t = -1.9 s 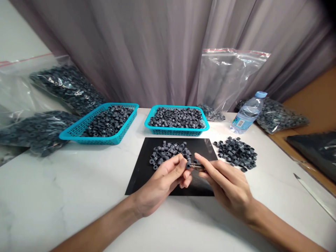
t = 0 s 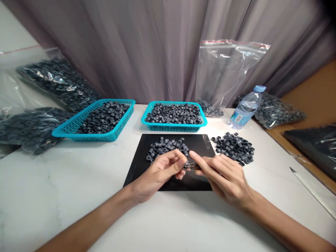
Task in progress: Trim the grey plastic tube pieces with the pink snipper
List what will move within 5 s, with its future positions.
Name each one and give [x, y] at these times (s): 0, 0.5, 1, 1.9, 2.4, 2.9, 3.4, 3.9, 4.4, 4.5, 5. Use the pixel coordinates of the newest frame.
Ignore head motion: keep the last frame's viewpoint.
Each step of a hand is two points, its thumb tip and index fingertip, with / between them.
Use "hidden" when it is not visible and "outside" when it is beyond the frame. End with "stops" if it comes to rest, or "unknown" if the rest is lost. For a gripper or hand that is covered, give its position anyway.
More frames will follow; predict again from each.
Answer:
pink snipper: [192, 166] [192, 166] [197, 167] [199, 157] [200, 156] [198, 158] [198, 161] stops
grey plastic tube piece: [186, 164] [187, 164] [188, 166] [185, 158] [188, 157] [188, 158] [189, 161] stops
left hand: [188, 160]/[183, 169] [188, 161]/[183, 170] [189, 160]/[184, 170] [187, 156]/[189, 155] [187, 156]/[193, 154] [188, 158]/[192, 157] [189, 160]/[194, 158] stops
right hand: [200, 171]/[195, 153] [201, 170]/[195, 154] [204, 169]/[199, 154] [206, 163]/[201, 146] [205, 161]/[199, 144] [205, 163]/[197, 147] stops

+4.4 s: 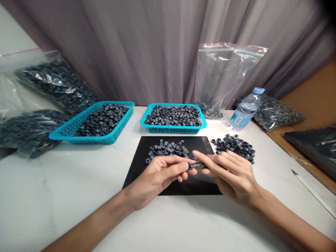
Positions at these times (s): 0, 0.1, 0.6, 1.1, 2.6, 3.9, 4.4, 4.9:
pink snipper: [199, 165] [199, 165] [199, 166] [199, 165] [206, 164] [200, 159] [205, 164] [204, 166]
grey plastic tube piece: [190, 166] [190, 166] [190, 166] [190, 166] [192, 157] hidden hidden hidden
left hand: [190, 166]/[195, 165] [189, 166]/[195, 164] [190, 167]/[196, 163] [191, 167]/[196, 164] [192, 173]/[187, 157] [180, 167]/[183, 164] [193, 173]/[193, 170] [190, 166]/[188, 170]
right hand: [206, 168]/[198, 152] [207, 168]/[198, 152] [206, 168]/[200, 151] [207, 168]/[200, 151] [192, 170]/[193, 172] [203, 159]/[195, 157] [195, 166]/[195, 168] [194, 169]/[191, 170]

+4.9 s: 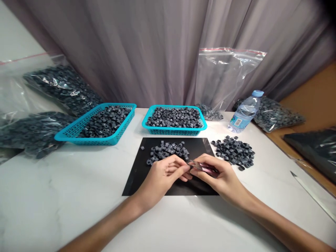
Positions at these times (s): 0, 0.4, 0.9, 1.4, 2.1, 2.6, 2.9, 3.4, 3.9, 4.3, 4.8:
pink snipper: [204, 167] [201, 169] [202, 173] [201, 170] [201, 171] [204, 165] [204, 165] [206, 163] [208, 159] [209, 161] [205, 158]
grey plastic tube piece: hidden hidden hidden [187, 169] [186, 167] [186, 164] [187, 165] [189, 160] [185, 163] [184, 168] [185, 165]
grey plastic tube piece: hidden hidden hidden hidden [190, 171] [192, 165] [192, 165] [194, 163] [197, 159] [198, 163] [194, 161]
left hand: [190, 167]/[188, 171] [186, 167]/[189, 169] [189, 167]/[188, 171] [187, 168]/[186, 172] [186, 163]/[182, 164] [190, 168]/[190, 161] [191, 169]/[190, 163] [188, 164]/[190, 161] [185, 158]/[187, 163] [187, 161]/[184, 170] [186, 160]/[187, 163]
right hand: [194, 170]/[191, 171] [192, 171]/[190, 172] [195, 175]/[192, 173] [193, 170]/[191, 171] [191, 170]/[190, 170] [195, 164]/[192, 164] [195, 164]/[193, 163] [197, 162]/[192, 161] [200, 158]/[199, 157] [199, 161]/[201, 163] [198, 160]/[198, 163]

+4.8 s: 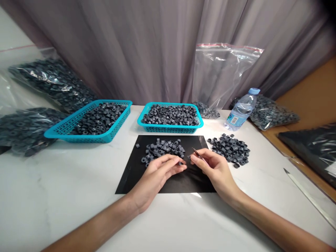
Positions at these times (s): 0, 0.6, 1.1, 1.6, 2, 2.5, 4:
pink snipper: [200, 156] [198, 155] [196, 156] [198, 155] [197, 156] [196, 159] [197, 162]
grey plastic tube piece: [180, 163] [182, 162] [182, 164] [181, 160] [186, 162] [186, 169] [183, 170]
grey plastic tube piece: [190, 159] [188, 158] [187, 161] [189, 159] [189, 162] [188, 165] [187, 166]
left hand: [181, 159]/[182, 161] [181, 158]/[181, 162] [182, 160]/[181, 166] [180, 156]/[181, 156] [184, 160]/[185, 161] [186, 163]/[189, 165] [185, 162]/[191, 162]
right hand: [193, 158]/[193, 162] [193, 156]/[192, 164] [191, 159]/[192, 167] [193, 157]/[193, 166] [192, 158]/[192, 168] [190, 161]/[194, 171] [203, 164]/[192, 153]

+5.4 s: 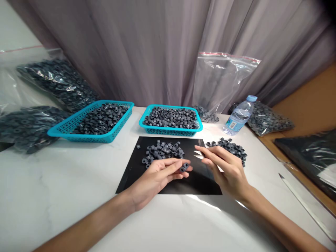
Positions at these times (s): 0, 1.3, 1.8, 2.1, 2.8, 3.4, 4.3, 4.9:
pink snipper: [202, 155] [196, 156] [206, 164] [205, 163] [201, 161] [199, 162] stops
grey plastic tube piece: [182, 169] [183, 167] [183, 164] [184, 168] [184, 168] [181, 165] [181, 168] [177, 162]
left hand: [182, 161]/[190, 163] [183, 165]/[187, 162] [181, 161]/[182, 160] [184, 165]/[183, 167] [189, 170]/[187, 166] [188, 170]/[187, 162] [190, 173]/[192, 166] [186, 165]/[188, 159]
right hand: [205, 159]/[198, 147] [198, 159]/[193, 154] [192, 167]/[192, 166] [188, 169]/[190, 172] [192, 164]/[193, 170] [192, 166]/[192, 173] [192, 167]/[189, 173] [198, 167]/[190, 154]

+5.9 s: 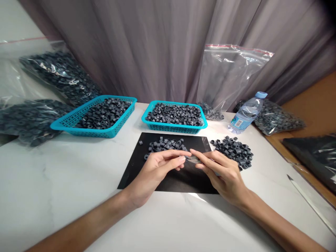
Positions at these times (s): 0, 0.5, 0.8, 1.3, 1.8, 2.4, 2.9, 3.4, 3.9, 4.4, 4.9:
pink snipper: [195, 160] [198, 157] [200, 155] [197, 152] [197, 151] [195, 154] [195, 153] [213, 173] [211, 172] [210, 172] [208, 182]
grey plastic tube piece: [141, 143] [141, 143] [141, 143] [141, 143] [141, 143] [141, 143] [158, 153] [188, 169] [186, 167] [188, 165] [189, 167]
left hand: [184, 157]/[191, 156] [185, 158]/[190, 156] [185, 159]/[190, 156] [182, 157]/[186, 157] [147, 130]/[143, 138] [139, 135]/[139, 140] [156, 138]/[159, 142] [188, 170]/[191, 168] [185, 170]/[187, 162] [181, 166]/[187, 163] [188, 163]/[190, 175]
right hand: [201, 165]/[192, 150] [204, 162]/[194, 149] [204, 160]/[194, 148] [200, 156]/[196, 150] [199, 156]/[196, 149] [198, 158]/[195, 149] [198, 157]/[195, 149] [191, 173]/[194, 167] [191, 169]/[189, 171] [192, 166]/[190, 172] [191, 175]/[187, 164]

